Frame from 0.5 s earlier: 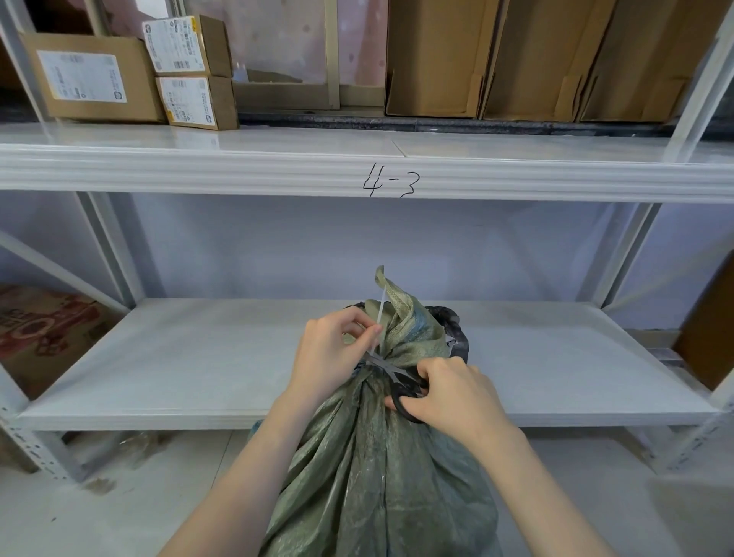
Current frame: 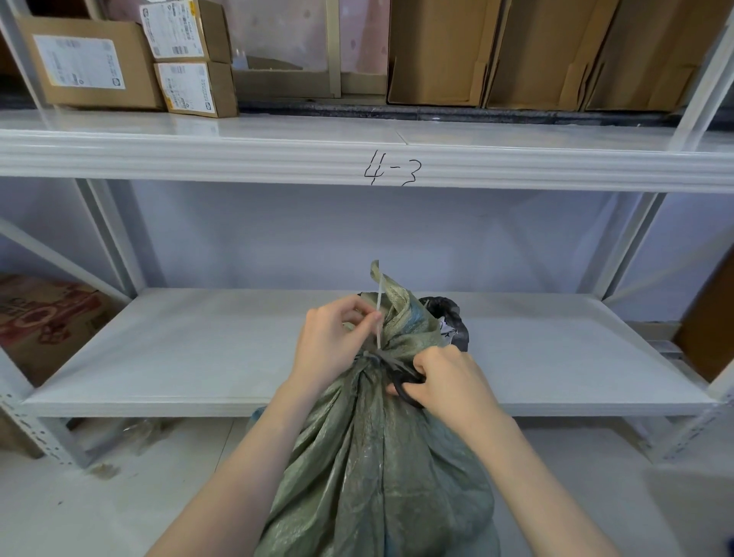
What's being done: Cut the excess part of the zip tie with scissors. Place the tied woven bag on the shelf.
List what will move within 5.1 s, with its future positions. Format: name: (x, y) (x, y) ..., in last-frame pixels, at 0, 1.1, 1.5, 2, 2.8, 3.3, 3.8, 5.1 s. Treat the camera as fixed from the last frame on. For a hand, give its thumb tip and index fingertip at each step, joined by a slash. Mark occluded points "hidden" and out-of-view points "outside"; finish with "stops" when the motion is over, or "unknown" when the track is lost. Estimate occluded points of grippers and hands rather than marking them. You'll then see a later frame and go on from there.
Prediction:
black-handled scissors: (400, 377) (519, 347) (503, 365) (503, 369) (502, 376) stops
white zip tie tail: (380, 309) (493, 315) (478, 301) (462, 287) (392, 283) hidden hidden hidden
green woven bag: (376, 454) (376, 454) (376, 454) (376, 454) (376, 454) (376, 454) (367, 464) (354, 473)
left hand: (381, 311)/(378, 322) (488, 322)/(488, 329) (486, 344)/(488, 351) (467, 281)/(474, 281) (391, 273)/(399, 272) (370, 330)/(381, 311) (376, 446)/(338, 366) (352, 278)/(351, 219)
right hand: (383, 384)/(428, 386) (524, 356)/(531, 358) (515, 373)/(510, 374) (488, 318)/(479, 312) (435, 297)/(420, 291) (410, 307)/(397, 308) (368, 434)/(395, 381) (406, 290)/(380, 283)

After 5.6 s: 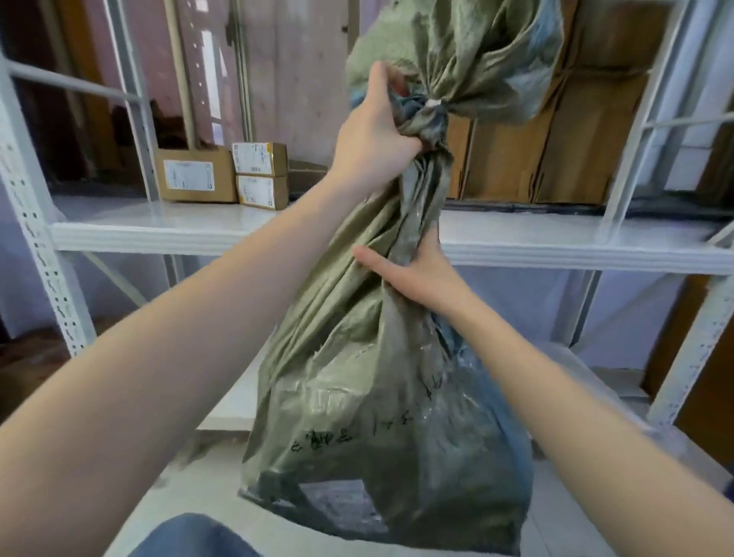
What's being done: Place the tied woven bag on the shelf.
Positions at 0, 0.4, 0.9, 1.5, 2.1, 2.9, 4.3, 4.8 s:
green woven bag: (390, 345) (398, 310) (402, 223) (415, 152) (406, 174) (393, 161) (436, 161) (443, 150)
left hand: (415, 140)/(402, 92) (442, 92)/outside (409, 206)/(401, 64) (418, 38)/outside (426, 97)/outside (389, 205)/(390, 138) (380, 228)/(373, 204) (369, 222)/(364, 197)
right hand: (352, 244)/(414, 209) (409, 116)/(414, 119) outside outside outside (425, 156)/(450, 96) (405, 224)/(388, 180) (396, 188)/(377, 161)

